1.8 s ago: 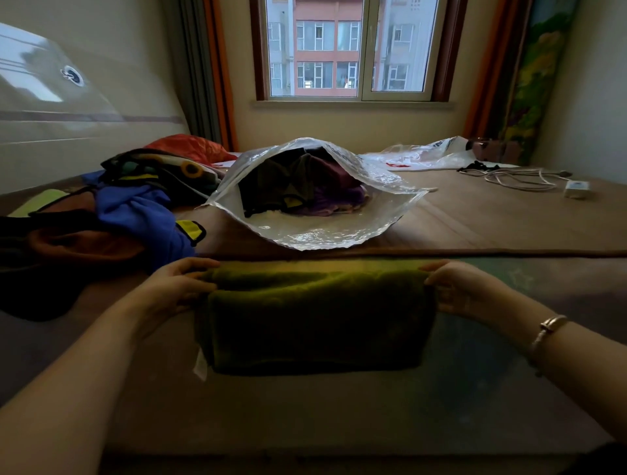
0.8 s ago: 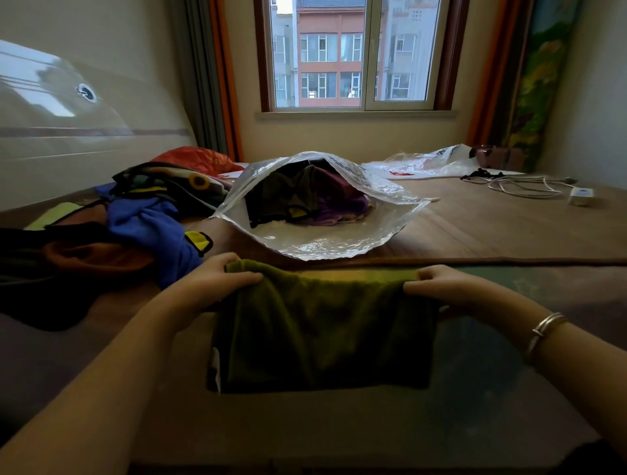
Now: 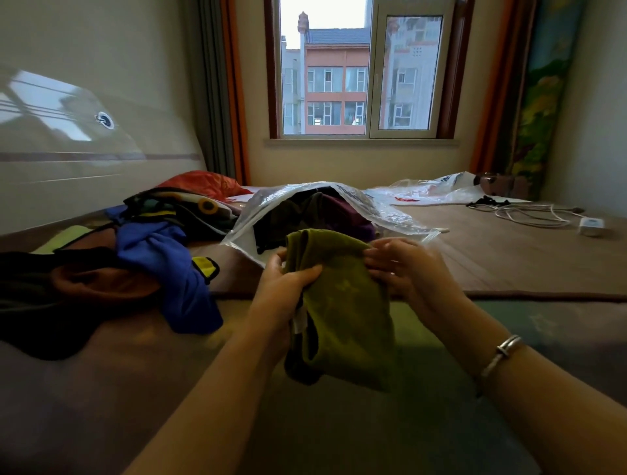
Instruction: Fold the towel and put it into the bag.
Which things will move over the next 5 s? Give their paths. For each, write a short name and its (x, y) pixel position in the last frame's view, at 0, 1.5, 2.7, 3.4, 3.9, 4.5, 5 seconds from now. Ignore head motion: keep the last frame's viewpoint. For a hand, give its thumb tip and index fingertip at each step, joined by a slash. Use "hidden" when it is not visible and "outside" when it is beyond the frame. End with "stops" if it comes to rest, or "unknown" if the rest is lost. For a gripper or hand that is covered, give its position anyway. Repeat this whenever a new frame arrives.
olive green towel: (341, 306) (280, 219) (273, 220) stops
blue towel: (168, 269) (168, 269) (160, 262) (197, 298) (232, 309) (275, 336) (252, 354)
translucent white plastic bag: (328, 215) (324, 228) stops
left hand: (323, 265)/(304, 249) (262, 245)/(268, 262) (198, 295)/(160, 278) (300, 315)/(299, 317) (213, 288)/(177, 293) (229, 291)/(224, 299) (202, 299)/(198, 308)
right hand: (374, 247)/(367, 244) (271, 250)/(267, 229) (263, 257)/(255, 264) (273, 306)/(268, 317) (269, 297)/(266, 312) (327, 277)/(318, 307) (270, 310)/(266, 313)

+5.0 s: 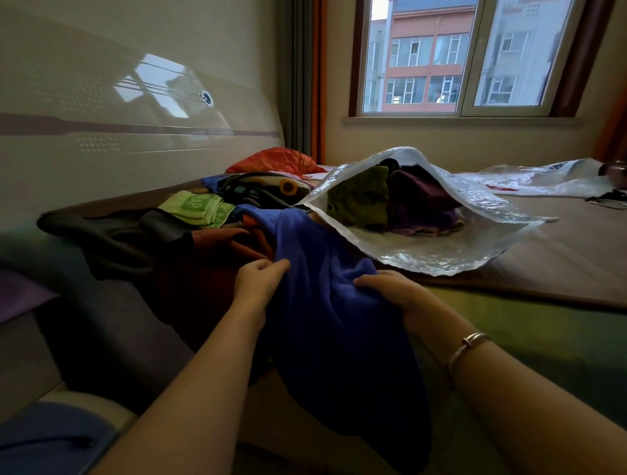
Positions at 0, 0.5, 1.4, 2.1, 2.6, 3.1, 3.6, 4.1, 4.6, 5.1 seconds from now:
blue towel: (338, 323) (305, 324) (353, 335) (322, 307) (332, 323) (299, 225) (354, 170) (394, 210) (416, 272) (423, 316)
brown towel with dark backing: (206, 274) (206, 274) (214, 286) (206, 262) (186, 249) stops
left hand: (291, 265)/(288, 272) (296, 278)/(307, 274) (279, 304)/(277, 253) (255, 253)/(253, 213) (287, 219)/(292, 216) (198, 68)/(202, 71) outside (264, 55)/(263, 34) (294, 153)/(293, 148) (316, 191)/(306, 188)
right hand: (354, 285)/(351, 287) (296, 275)/(303, 282) (351, 264)/(349, 251) (336, 252)/(336, 236) (372, 241)/(368, 228) (387, 118)/(396, 107) outside outside/(607, 7) (624, 112)/(601, 101) (601, 161)/(607, 161)

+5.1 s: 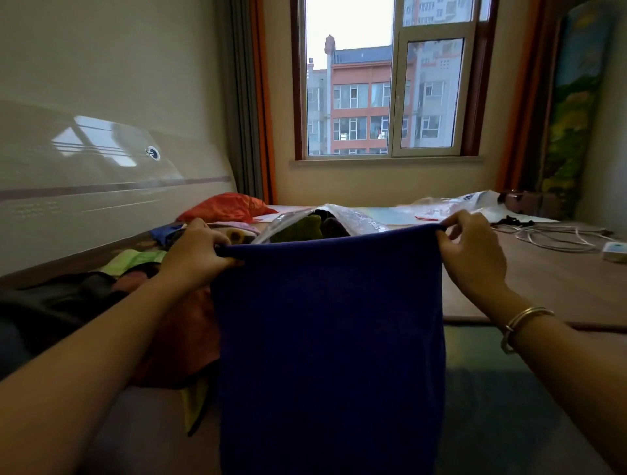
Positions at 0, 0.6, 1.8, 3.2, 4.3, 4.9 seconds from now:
blue towel: (331, 353) (335, 381) (334, 326) (352, 357) (310, 291) (331, 265)
translucent white plastic bag: (333, 221) (333, 221) (333, 221) (333, 221) (333, 221) (326, 243)
left hand: (244, 258)/(235, 256) (247, 338)/(242, 327) (239, 301)/(227, 264) (281, 293)/(277, 282) (283, 275)/(283, 278) unknown
right hand: (437, 224)/(442, 224) (429, 314)/(417, 302) (446, 291)/(438, 266) (433, 292)/(443, 288) (327, 283)/(328, 276) unknown

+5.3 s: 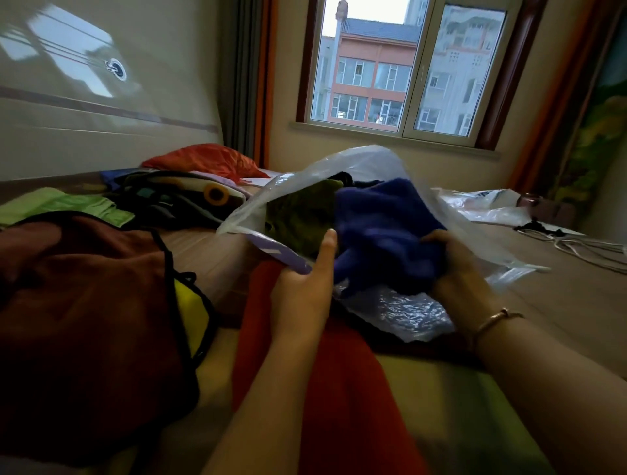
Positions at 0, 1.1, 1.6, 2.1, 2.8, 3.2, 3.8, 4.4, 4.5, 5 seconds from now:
blue towel: (387, 238) (338, 233) (342, 220) (348, 217) (371, 227) stops
red towel: (338, 392) (338, 392) (338, 392) (338, 392) (338, 392) (322, 405) (385, 419) (432, 401) (452, 416) (422, 458)
translucent white plastic bag: (377, 240) (372, 242) (372, 236) (366, 216) (415, 240) stops
left hand: (332, 228)/(330, 271) (325, 294)/(326, 300) (323, 294)/(329, 302) (322, 307)/(330, 308) (306, 297)/(296, 308) (274, 370)/(240, 367) (324, 338)/(327, 338) (389, 340)/(319, 234) (507, 410)/(412, 272) (409, 413)/(400, 351)
right hand: (417, 239)/(411, 233) (366, 228)/(371, 228) (345, 241)/(345, 210) (330, 243)/(337, 200) (352, 277)/(353, 266) (354, 364)/(363, 376) (427, 325)/(400, 324) (479, 337)/(478, 269) (480, 335)/(474, 261) (486, 411)/(441, 341)

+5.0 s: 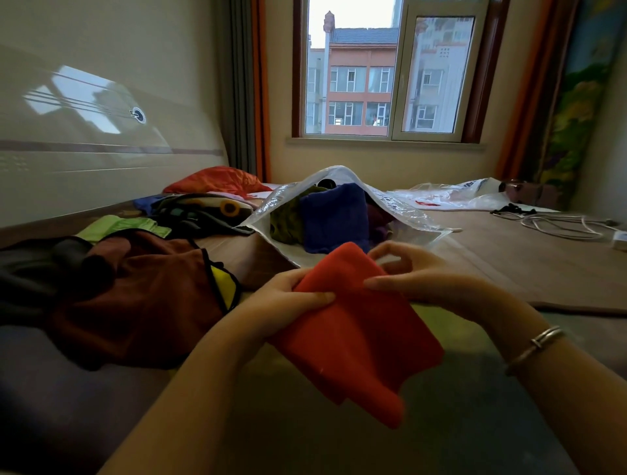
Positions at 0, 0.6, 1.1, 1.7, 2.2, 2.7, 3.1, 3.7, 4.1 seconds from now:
red towel: (355, 328) (350, 323) (346, 243) (296, 222) (295, 215) (293, 214) (291, 221) stops
brown towel with dark backing: (135, 299) (135, 299) (135, 299) (135, 299) (135, 299) (135, 299) (135, 299) (142, 296) (166, 295)
translucent white plastic bag: (345, 215) (345, 215) (335, 217) (332, 221) (331, 221) (336, 221) (346, 227) stops
left hand: (338, 296)/(339, 275) (336, 298)/(336, 290) (276, 222)/(268, 246) (264, 228)/(265, 243) (278, 237)/(276, 254) (272, 231)/(279, 247) (236, 277)/(231, 280) (196, 333)/(194, 295) (219, 280)/(230, 278)
right hand: (366, 285)/(357, 265) (350, 292)/(344, 260) (354, 229)/(356, 221) (296, 217)/(317, 212) (281, 245)/(275, 230) (278, 236)/(275, 230) (286, 243)/(279, 246) (212, 303)/(212, 294) (276, 242)/(256, 241)

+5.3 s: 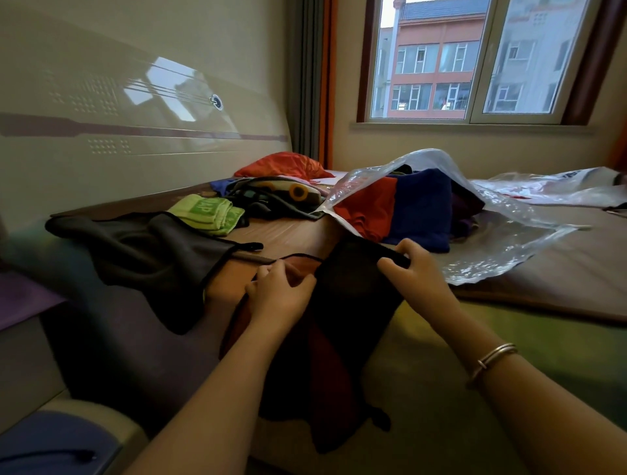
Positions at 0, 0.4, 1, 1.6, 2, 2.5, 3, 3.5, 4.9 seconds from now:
brown towel with dark backing: (318, 338) (415, 400) (411, 365) (401, 388) (399, 380) (411, 375) (406, 364) (394, 342) (399, 301)
left hand: (310, 274)/(294, 276) (316, 309)/(295, 288) (391, 330)/(389, 315) (375, 305)/(385, 297) (384, 281)/(390, 275) (406, 282)/(411, 261) (398, 263)/(411, 252) (367, 239)/(376, 233) (355, 260)/(364, 247)
right hand: (376, 259)/(383, 261) (407, 297)/(405, 293) (419, 264)/(413, 263) (443, 307)/(431, 296) (423, 291)/(415, 297) (413, 289)/(413, 294) (420, 282)/(426, 282) (464, 282)/(471, 267) (465, 268)/(457, 260)

